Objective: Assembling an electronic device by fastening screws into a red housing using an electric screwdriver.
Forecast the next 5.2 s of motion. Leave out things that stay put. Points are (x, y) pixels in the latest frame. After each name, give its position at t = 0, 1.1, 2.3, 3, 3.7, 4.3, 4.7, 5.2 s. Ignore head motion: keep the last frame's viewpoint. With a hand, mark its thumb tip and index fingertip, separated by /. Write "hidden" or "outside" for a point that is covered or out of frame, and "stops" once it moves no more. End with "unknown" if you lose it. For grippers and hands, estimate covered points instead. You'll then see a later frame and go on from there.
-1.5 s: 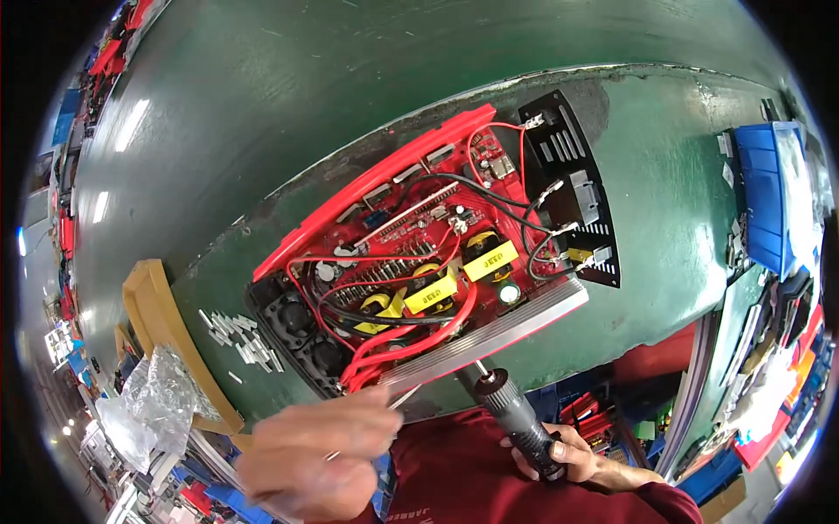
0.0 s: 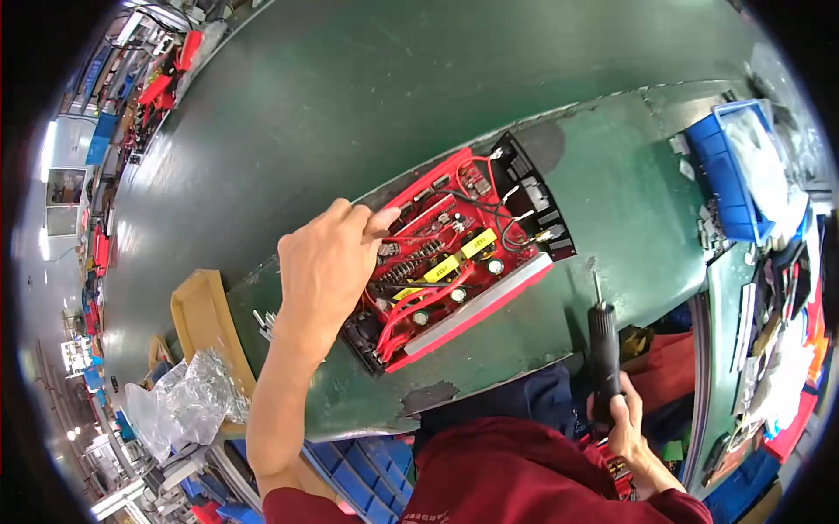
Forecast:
red electronic device housing: (446, 259) (463, 270) (460, 252) stops
black electric screwdriver: (604, 360) (629, 222) stops
metal tweezers: hidden (426, 400) (321, 356) (338, 350) (346, 416) (391, 353) (399, 347) (411, 346)
small metal bar: hidden hidden hidden hidden (391, 394) (490, 340) (479, 342) (488, 344)
left hand: (379, 220)/(359, 232) (441, 364)/(429, 351) (322, 361)/(314, 360) (336, 357)/(325, 355) (304, 402)/(357, 370) (401, 355)/(398, 332) (414, 350)/(412, 331) (419, 345)/(412, 333)
right hand: (612, 394)/(592, 380) (509, 317)/(490, 293) (531, 331)/(526, 319) (401, 394)/(381, 386) (397, 388)/(386, 380) (507, 342)/(498, 330) (502, 344)/(494, 336) (507, 352)/(503, 340)

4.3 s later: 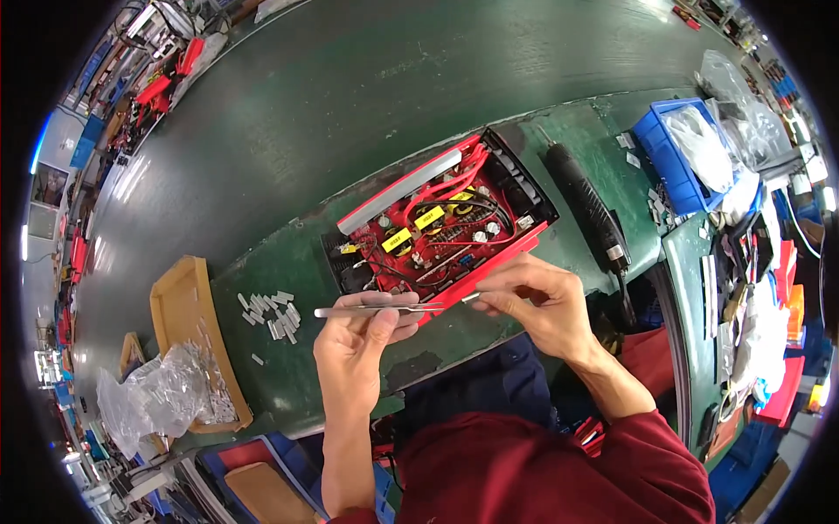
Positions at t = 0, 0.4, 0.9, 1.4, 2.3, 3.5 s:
black electric screwdriver: (587, 206) (587, 206) (587, 206) (577, 238) (480, 362) (511, 378)
metal tweezers: (378, 310) (385, 304) (397, 303) (391, 296) (379, 276) (419, 298)
small metal bar: (471, 297) (461, 295) (469, 297) (456, 271) hidden hidden
left hand: (388, 310)/(384, 293) (400, 303)/(397, 290) (405, 301)/(397, 293) (393, 295)/(386, 287) (382, 271)/(370, 263) (426, 299)/(416, 287)
right hand: (486, 299)/(477, 286) (481, 302)/(474, 290) (487, 307)/(484, 289) (585, 286)/(612, 244) (520, 382)/(500, 373) (546, 366)/(498, 400)

